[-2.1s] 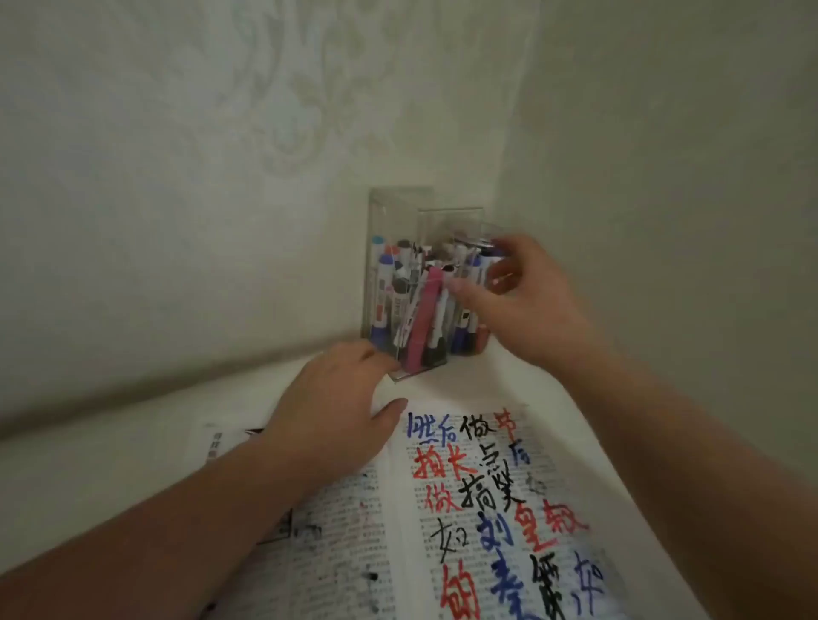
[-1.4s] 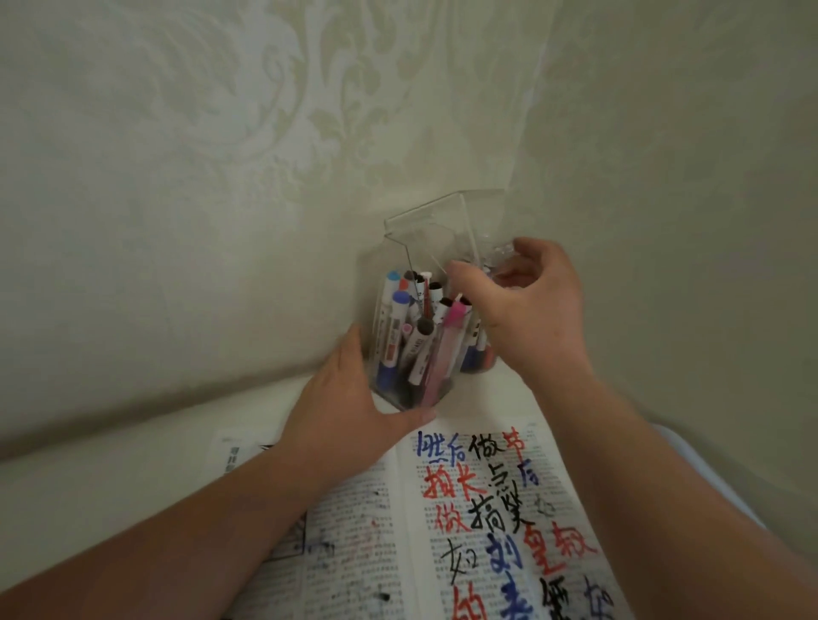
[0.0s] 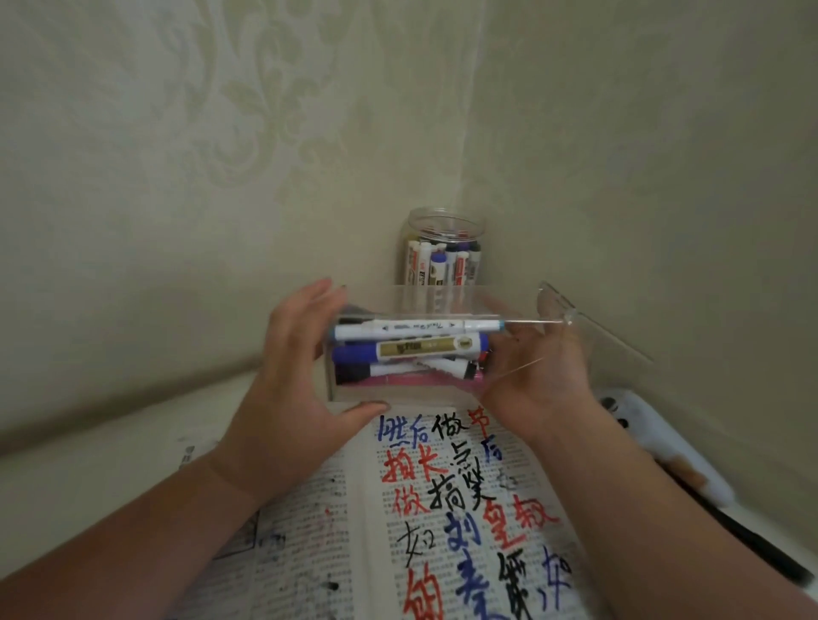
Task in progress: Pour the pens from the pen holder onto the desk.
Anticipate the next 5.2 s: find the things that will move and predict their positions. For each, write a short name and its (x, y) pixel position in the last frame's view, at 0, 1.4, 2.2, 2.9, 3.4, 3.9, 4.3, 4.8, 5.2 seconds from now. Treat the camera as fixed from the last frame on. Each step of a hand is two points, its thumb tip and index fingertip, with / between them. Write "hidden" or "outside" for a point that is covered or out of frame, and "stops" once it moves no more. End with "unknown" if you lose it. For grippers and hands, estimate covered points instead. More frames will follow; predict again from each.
clear rectangular pen box: (435, 343) (355, 296) (335, 255) (376, 272) (434, 274) (414, 246) (214, 243) outside outside
white marker with teal end: (419, 327) (435, 399) stops
bunch of assorted markers: (412, 354) (409, 375) (401, 402) (405, 376) (419, 380) stops
left hand: (386, 408)/(351, 293) (293, 275)/(238, 238) (240, 244)/(212, 236) (284, 290)/(323, 303) (360, 344)/(402, 379) (337, 369)/(362, 419) (94, 377)/(121, 332) outside (170, 362)/(163, 317)
right hand: (535, 288)/(467, 298) (415, 387)/(419, 333) (416, 485)/(395, 343) (411, 378)/(432, 338) (413, 339)/(443, 316) (372, 264)/(443, 247) (97, 298)/(277, 234) outside (276, 320)/(290, 282)

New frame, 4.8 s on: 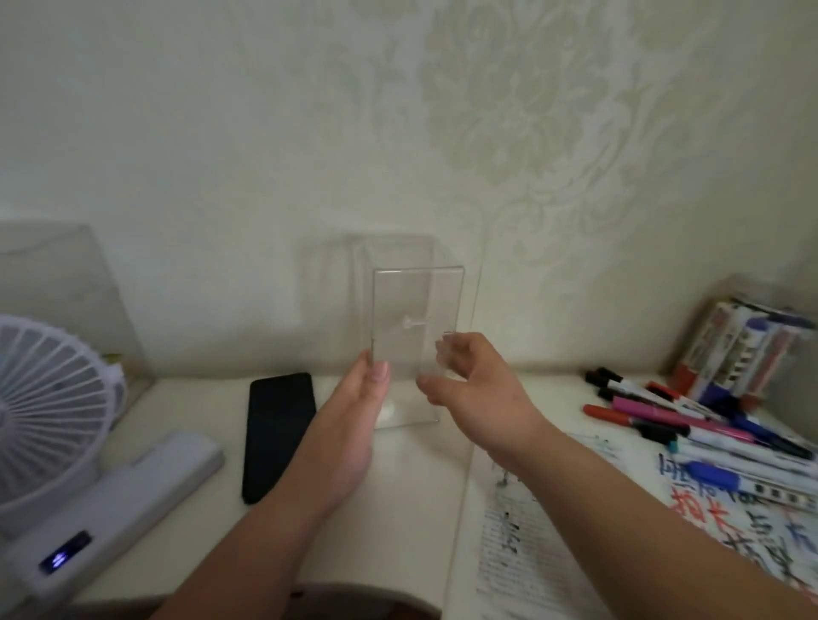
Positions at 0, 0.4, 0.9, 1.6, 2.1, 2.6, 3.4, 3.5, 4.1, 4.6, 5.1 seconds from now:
clear rectangular pen box: (409, 332) (375, 344) stops
clear round jar: (741, 352) (741, 352) (742, 341) (696, 358) (696, 329) (686, 304) (629, 351) (639, 357) (753, 320) (714, 267) (635, 323)
yellow marker: hidden hidden hidden (701, 316) (696, 317) (734, 364) (782, 427) stops
blue-capped marker with gold label: hidden hidden hidden (655, 402) (664, 362) (644, 370) (610, 384) (615, 391) (621, 399) (625, 406) hidden
bunch of assorted markers: (697, 428) (697, 428) (697, 428) (697, 428) (697, 428) (697, 428) (697, 428) (697, 428) (697, 428) (728, 431) (746, 427)
left hand: (384, 360)/(384, 341) (593, 353)/(596, 324) (715, 385)/(714, 365) (653, 341)/(659, 352) (738, 309)/(656, 264) (708, 296)/(636, 230) (615, 327)/(591, 330) (633, 339)/(574, 311) (796, 297)/(730, 230) (704, 274)/(641, 260) (583, 318)/(594, 322)
right hand: (414, 380)/(437, 340) (615, 343)/(629, 316) (717, 316)/(788, 290) (764, 336)/(806, 365) outside/(751, 325) (791, 375)/(763, 344) (756, 410)/(733, 365) (770, 401)/(745, 357) (811, 351)/(782, 348) (725, 364)/(717, 364) (648, 389)/(665, 394)

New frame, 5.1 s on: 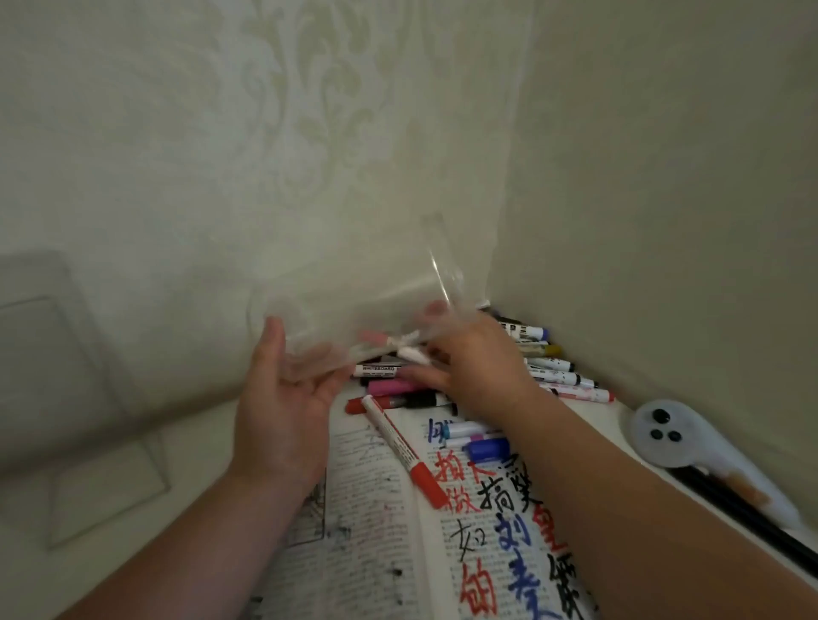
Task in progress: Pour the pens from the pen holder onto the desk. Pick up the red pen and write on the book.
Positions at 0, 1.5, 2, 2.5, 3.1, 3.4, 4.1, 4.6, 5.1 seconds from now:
clear round jar: (358, 300) (490, 316) (236, 349) (203, 366) stops
red whiteboard marker: (404, 451) (404, 451) (404, 451) (404, 451) (437, 428) (470, 413) (509, 388) (492, 386) (481, 390)
blue-capped marker with gold label: hidden (376, 430) (380, 418) (385, 406) (386, 423) (384, 421) (438, 388) (427, 381) (436, 401)
bunch of assorted markers: (467, 381) (364, 405) (364, 405) (343, 415) (445, 379) (451, 369) (471, 346) (449, 339) (424, 349)
left hand: (282, 316)/(311, 312) (376, 443)/(366, 430) (410, 437)/(391, 379) (423, 459)/(413, 410) (384, 430)/(400, 399) (389, 420)/(401, 392) (432, 393)/(442, 375) (416, 391)/(429, 380) (424, 417)/(428, 408)
right hand: (396, 363)/(423, 358) (481, 302)/(511, 285) (181, 361)/(266, 297) (340, 358)/(374, 334) (453, 442)/(458, 431) (497, 416)/(475, 402) (505, 388)/(490, 356) (498, 391)/(480, 353) (485, 399)/(490, 391)

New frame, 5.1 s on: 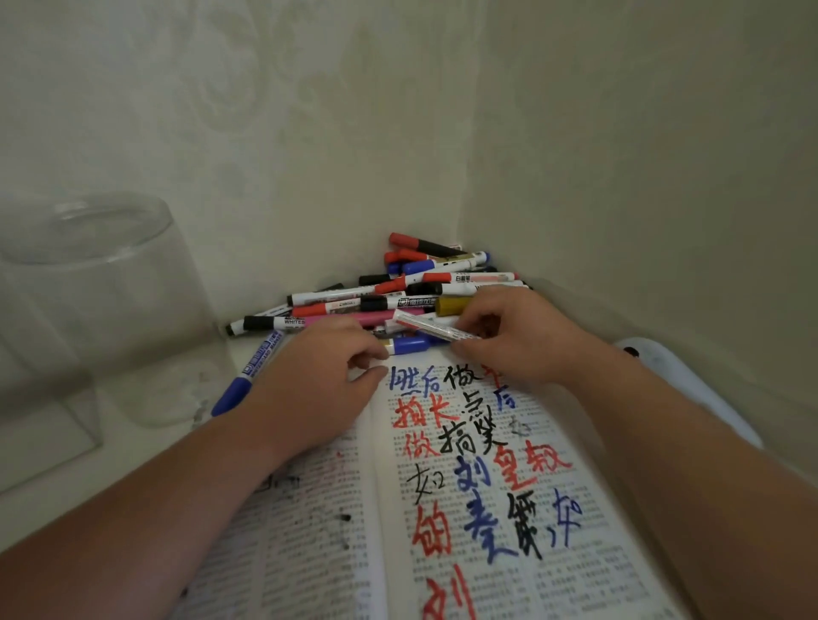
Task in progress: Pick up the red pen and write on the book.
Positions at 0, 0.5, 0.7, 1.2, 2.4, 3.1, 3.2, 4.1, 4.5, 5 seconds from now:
red whiteboard marker: (441, 330) (432, 320) (424, 313) (423, 316) (581, 499) (579, 497) (577, 500) (585, 484) (594, 506) (597, 491)
blue-capped marker with gold label: (396, 345) hidden hidden hidden (362, 350) stops
left hand: (384, 364)/(388, 354) (414, 345)/(424, 325) (399, 340)/(408, 326) (413, 329)/(425, 328) (455, 451)/(468, 418) (470, 522)/(478, 466) (469, 523)/(480, 467) (475, 525)/(498, 478) stops
right hand: (450, 344)/(455, 336) (422, 329)/(423, 325) (409, 324)/(409, 324) (411, 310)/(421, 315) (513, 534)/(507, 527) (508, 535)/(509, 564) (505, 546)/(506, 574) (508, 547)/(514, 557) (511, 578)/(522, 594) (521, 576)/(526, 606)

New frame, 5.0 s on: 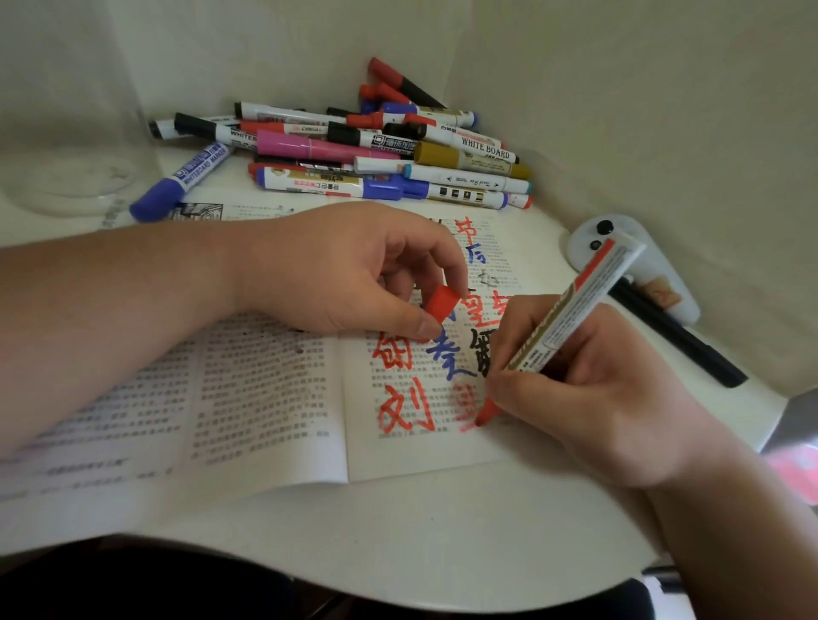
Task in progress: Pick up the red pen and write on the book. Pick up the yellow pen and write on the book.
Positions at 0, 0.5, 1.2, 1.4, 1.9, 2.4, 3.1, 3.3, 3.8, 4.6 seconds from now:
red whiteboard marker: (562, 326) (560, 329) (520, 162) (481, 191) (452, 205) (461, 198) outside (42, 101) stops
yellow marker: (472, 161) (472, 161) (472, 161) (472, 161) (472, 161) (472, 161) (472, 161) (472, 161) (472, 161) (469, 132)
white marker with teal end: (467, 178) (467, 178) (467, 178) (467, 178) (467, 178) (467, 178) (467, 178) (467, 178) (467, 178) (435, 123)
left hand: (442, 339)/(474, 295) (442, 347)/(465, 300) (435, 267)/(426, 246) (436, 273)/(428, 254) (434, 267)/(419, 257) (440, 253)/(424, 237) (362, 168)/(351, 207) (376, 189)/(344, 228) (387, 200)/(381, 230) (391, 208)/(416, 178)
right hand: (483, 383)/(496, 389) (488, 394)/(497, 401) (460, 152)/(464, 175) (428, 177)/(432, 198) (445, 143)/(440, 151) (450, 141)/(502, 56) unknown

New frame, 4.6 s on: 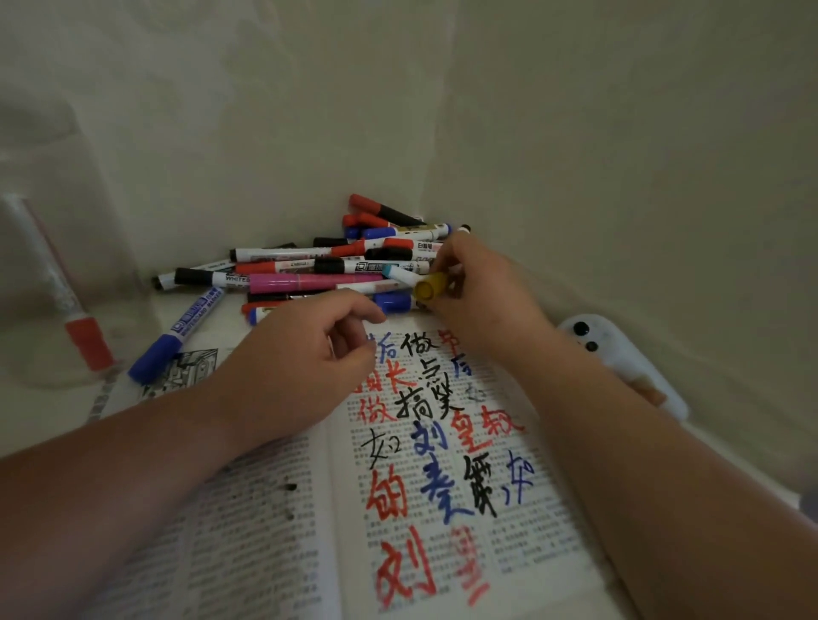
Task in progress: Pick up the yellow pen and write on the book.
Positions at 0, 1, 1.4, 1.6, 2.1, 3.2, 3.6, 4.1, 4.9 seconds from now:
yellow marker: (437, 284) (421, 313) (408, 279) (389, 250) (389, 269) (452, 261) (494, 254) (588, 423) (588, 464)
white marker with teal end: (406, 276) (532, 405) (532, 405) (532, 405) (476, 341) (433, 331) stops
left hand: (375, 344)/(395, 319) (393, 331)/(386, 320) (380, 298)/(378, 303) (368, 286)/(373, 277) (379, 304)/(385, 317) (399, 327)/(390, 299) (405, 368)/(412, 341) (424, 401)/(438, 358) (428, 407)/(427, 369)
right hand: (424, 285)/(434, 270) (466, 299)/(452, 323) (451, 268)/(464, 294) (483, 245)/(504, 265) (456, 299)/(455, 298) (442, 240)/(445, 271) (450, 235)/(448, 279) (526, 485)/(521, 466) (524, 515)/(527, 517)

